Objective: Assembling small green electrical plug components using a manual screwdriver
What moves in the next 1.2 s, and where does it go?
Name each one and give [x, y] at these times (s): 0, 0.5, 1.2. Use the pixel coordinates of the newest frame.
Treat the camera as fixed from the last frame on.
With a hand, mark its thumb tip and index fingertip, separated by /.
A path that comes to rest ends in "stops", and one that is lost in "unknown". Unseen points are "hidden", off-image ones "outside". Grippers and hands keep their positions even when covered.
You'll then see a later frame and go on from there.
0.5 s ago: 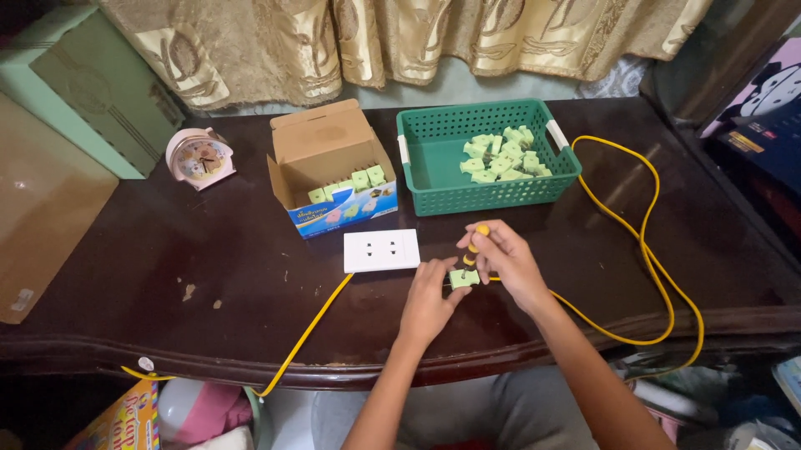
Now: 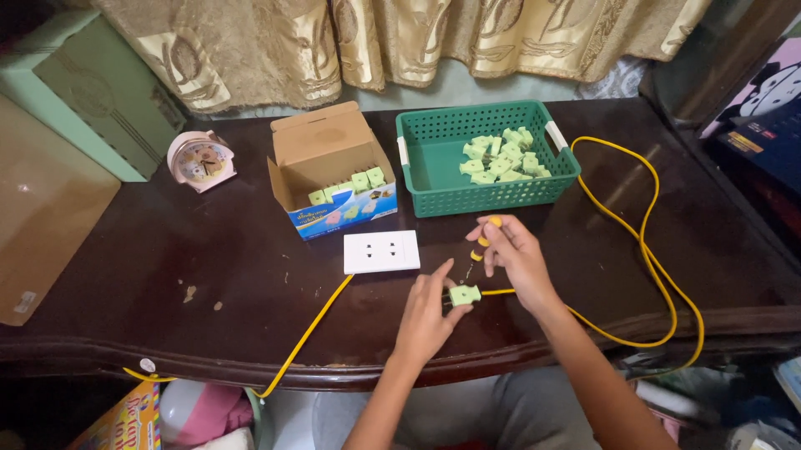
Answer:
left hand: [468, 311]/[449, 264] [481, 311]/[458, 276] [488, 288]/[456, 259]

